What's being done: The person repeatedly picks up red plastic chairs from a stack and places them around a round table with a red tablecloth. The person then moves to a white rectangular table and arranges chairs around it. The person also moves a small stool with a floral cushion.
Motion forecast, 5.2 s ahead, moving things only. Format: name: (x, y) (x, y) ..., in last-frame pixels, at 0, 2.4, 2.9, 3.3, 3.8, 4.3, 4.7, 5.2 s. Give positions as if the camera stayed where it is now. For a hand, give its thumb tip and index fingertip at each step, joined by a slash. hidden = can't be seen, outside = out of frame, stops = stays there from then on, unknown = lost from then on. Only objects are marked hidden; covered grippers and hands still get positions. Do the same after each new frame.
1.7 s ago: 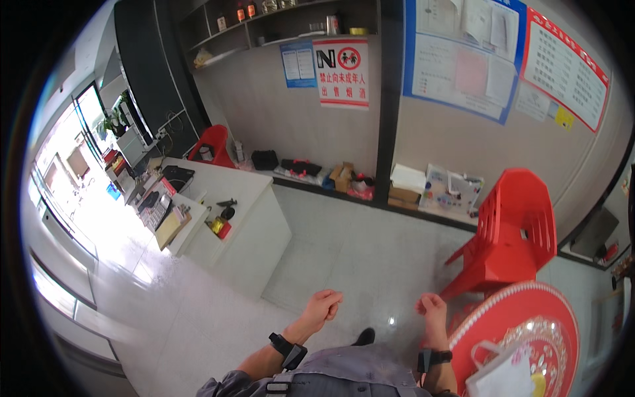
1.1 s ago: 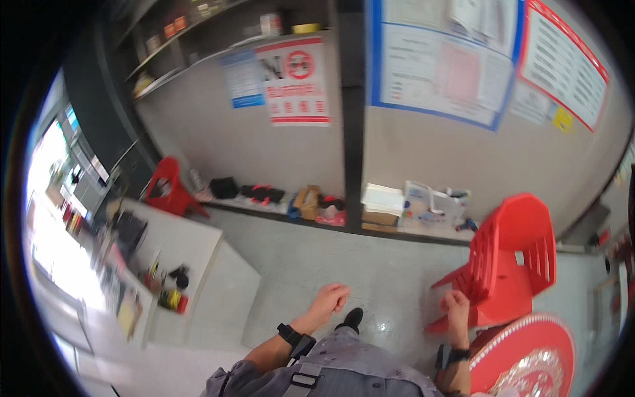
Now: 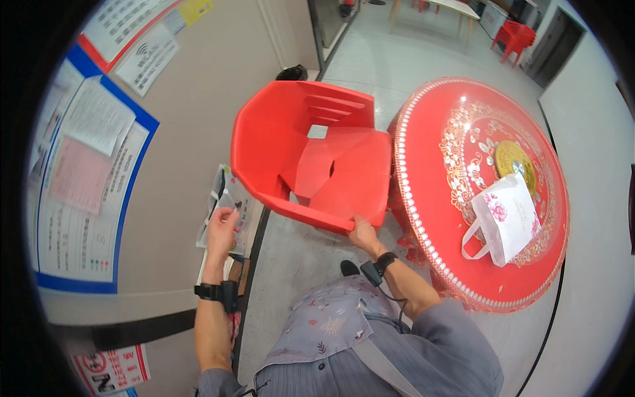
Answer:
red plastic chair: (313, 159) (388, 278) (421, 355) (427, 374) outside outside (424, 387) (426, 350)
right hand: (350, 229)/(353, 220) (514, 317)/(530, 289) outside outside outside (439, 372)/(425, 361) (443, 351)/(439, 343) (437, 360)/(431, 353)

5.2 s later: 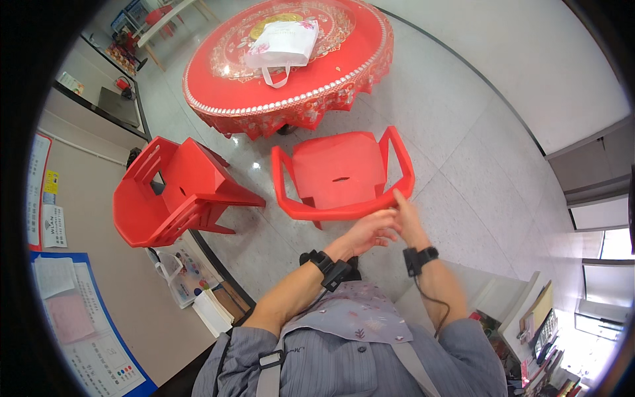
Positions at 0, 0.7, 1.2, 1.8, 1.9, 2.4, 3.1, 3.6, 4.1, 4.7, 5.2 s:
red plastic chair: (340, 179) (368, 165) (408, 127) (433, 85) (434, 79) (428, 50) (411, 39) (390, 11) (379, 11) (385, 19) (385, 19)
left hand: (390, 218)/(397, 220) (298, 209)/(300, 217) (368, 179)/(370, 180) (416, 135)/(414, 137) (421, 128)/(419, 131) (425, 96)/(413, 103) (403, 82)/(396, 93) (405, 62)/(399, 72) (416, 75)/(413, 82) (433, 119)/(431, 122) (447, 211)/(447, 209)
right hand: (400, 189)/(391, 193) (380, 204)/(379, 202) (438, 159)/(436, 158) (434, 131)/(433, 135) (436, 124)/(436, 127) (439, 89)/(437, 91) (424, 76)/(423, 80) (402, 40)/(401, 42) (392, 41)/(392, 45) (434, 102)/(437, 105) (423, 148)/(426, 149)

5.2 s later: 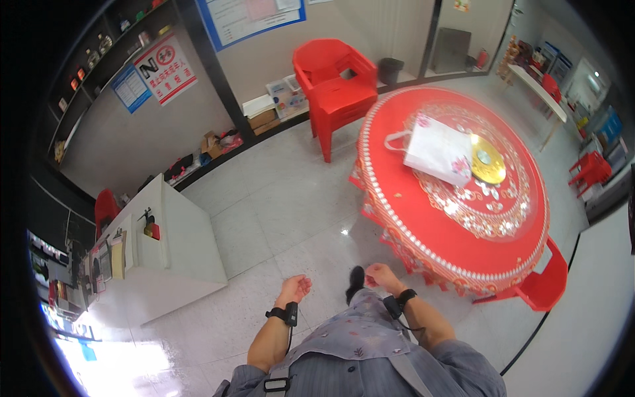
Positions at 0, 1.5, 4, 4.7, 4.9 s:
red plastic chair: (334, 79) (332, 58) (302, 112) (282, 117) (278, 95)
left hand: (302, 276)/(305, 277) (293, 78)/(295, 79) outside (323, 143)/(326, 143) (313, 166)/(312, 167)
right hand: (368, 270)/(367, 275) (342, 129)/(336, 136) (234, 180)/(237, 180) (274, 226)/(276, 234) (280, 210)/(285, 220)

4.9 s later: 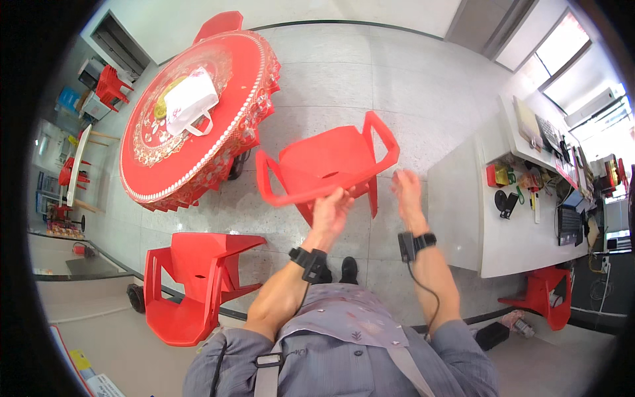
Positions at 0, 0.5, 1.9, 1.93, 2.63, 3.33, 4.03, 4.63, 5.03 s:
red plastic chair: (327, 167) (329, 198) (344, 54) (343, 53) (304, 49) (290, 46) (303, 53) stops
left hand: (339, 188)/(341, 187) (316, 250)/(318, 253) (321, 130)/(325, 129) (320, 129)/(325, 128) (308, 118)/(312, 118) (302, 98)/(305, 103) (358, 176)/(356, 180) (398, 253)/(398, 252) (400, 296)/(399, 295)
right hand: (401, 172)/(399, 170) (370, 230)/(368, 229) (385, 79)/(386, 81) (383, 76)/(384, 79) (337, 59)/(336, 60) (307, 68)/(307, 73) (365, 114)/(365, 117) (330, 185)/(329, 188) (312, 244)/(315, 244)

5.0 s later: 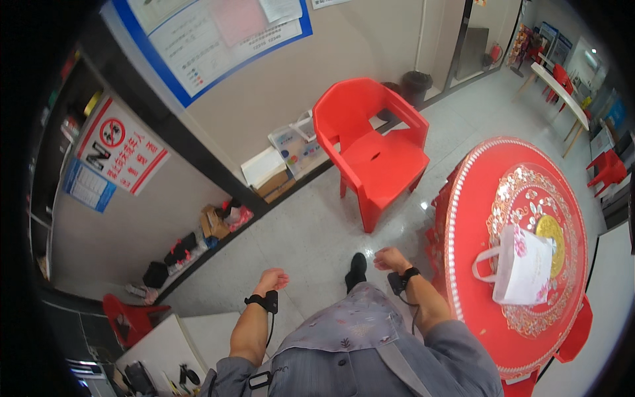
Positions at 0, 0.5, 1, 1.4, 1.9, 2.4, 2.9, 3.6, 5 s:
red plastic chair: (372, 144) (377, 127) (382, 117) (394, 95) (407, 82) (276, 227) (324, 284) (405, 252) (446, 282)
left hand: (283, 270)/(285, 270) (300, 153)/(300, 152) (346, 103)/(346, 103) (387, 70)/(391, 70) outside (247, 76)/(282, 64) (342, 323)/(354, 317) (394, 234)/(394, 238) (404, 251)/(406, 253)
right hand: (377, 253)/(376, 255) (368, 200)/(363, 208) (371, 204)/(367, 206) (411, 205)/(413, 205) (444, 242)/(441, 246) (338, 376)/(336, 369) (295, 359)/(302, 364) (394, 330)/(402, 341) (414, 300)/(417, 303)

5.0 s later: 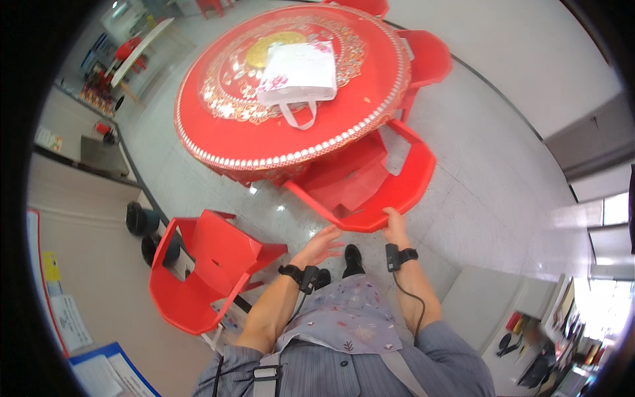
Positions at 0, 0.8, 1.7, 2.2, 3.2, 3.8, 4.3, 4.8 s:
red plastic chair: (365, 181) (383, 178) stops
red plastic chair: (208, 270) (208, 270) (201, 245) (216, 203) (243, 184) stops
left hand: (338, 232)/(339, 227) (241, 328)/(246, 332) (257, 265)/(259, 260) (275, 225)/(278, 222) (193, 243)/(196, 243) (166, 204)/(168, 205) (173, 165)/(173, 168) (185, 91)/(187, 93)
right hand: (386, 206)/(388, 202) (383, 235)/(383, 237) (333, 263)/(337, 257) (305, 221)/(309, 224) (218, 190)/(226, 187) (225, 164)/(232, 165) (234, 136)/(239, 139) (240, 126)/(242, 131)

